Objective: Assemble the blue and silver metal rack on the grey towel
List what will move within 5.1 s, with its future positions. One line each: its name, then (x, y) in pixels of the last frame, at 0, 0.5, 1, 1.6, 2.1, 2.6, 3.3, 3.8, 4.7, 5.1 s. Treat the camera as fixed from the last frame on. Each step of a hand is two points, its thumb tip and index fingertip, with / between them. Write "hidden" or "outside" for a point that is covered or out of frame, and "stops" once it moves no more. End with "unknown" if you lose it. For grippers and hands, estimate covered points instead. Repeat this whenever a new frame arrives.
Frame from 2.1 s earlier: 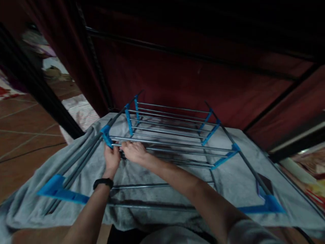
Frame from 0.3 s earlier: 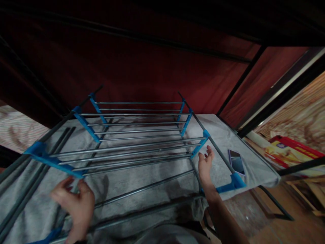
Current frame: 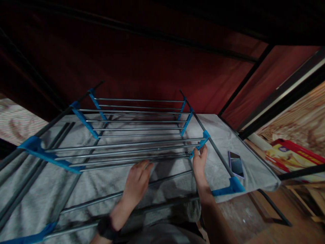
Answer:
left hand: (145, 174)/(154, 165) (188, 152)/(195, 145) (190, 150)/(196, 145) (191, 150)/(196, 145) (192, 150)/(196, 145) (183, 150)/(185, 146) (182, 150)/(185, 149) (180, 151)/(184, 148) (169, 152)/(165, 151) (168, 154)/(166, 152)

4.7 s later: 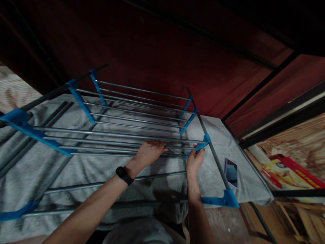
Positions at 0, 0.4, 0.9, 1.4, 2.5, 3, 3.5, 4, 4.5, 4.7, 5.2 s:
blue and silver metal rack: (140, 142) (139, 145) (137, 149) (137, 149) (132, 146) stops
left hand: (166, 150)/(161, 148) (164, 151)/(162, 149) (133, 146)/(134, 147) (117, 149)/(116, 140) (59, 135)/(61, 135) (42, 130)/(49, 127) (37, 130)/(46, 126) (22, 129)/(40, 124) (21, 128)/(38, 123) (21, 128)/(37, 123) (21, 127)/(36, 124)
right hand: (194, 151)/(195, 146) (194, 151)/(196, 147) (194, 153)/(195, 148) (194, 152)/(195, 149) (194, 151)/(195, 148) (193, 151)/(196, 148) (193, 150)/(197, 148) (193, 151)/(197, 149) (193, 151)/(196, 151) (193, 151)/(196, 150) (184, 168)/(191, 160)

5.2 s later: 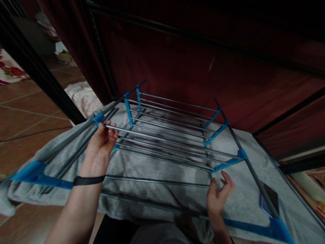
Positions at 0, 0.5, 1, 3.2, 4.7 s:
left hand: (100, 124)/(108, 123) (102, 125)/(109, 123) (102, 132)/(100, 130) unknown
right hand: (215, 179)/(223, 172) (199, 155)/(196, 152) (194, 149)/(193, 146) stops

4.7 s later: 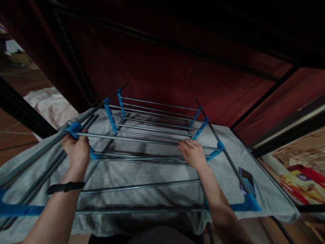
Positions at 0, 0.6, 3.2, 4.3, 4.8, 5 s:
blue and silver metal rack: (153, 148) (154, 148) (152, 155) stops
left hand: (88, 132)/(86, 138) (86, 132)/(86, 138) (88, 130)/(89, 127) (87, 130)/(86, 126) unknown

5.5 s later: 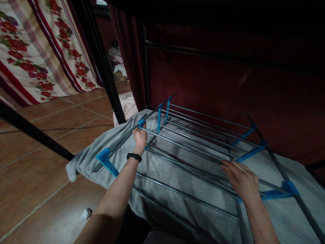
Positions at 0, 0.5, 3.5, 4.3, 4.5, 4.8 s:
blue and silver metal rack: (189, 161) (188, 162) (188, 158) (187, 155) stops
left hand: (145, 123)/(145, 122) (145, 123)/(146, 127) (148, 132)/(147, 134) (149, 138)/(147, 142) stops

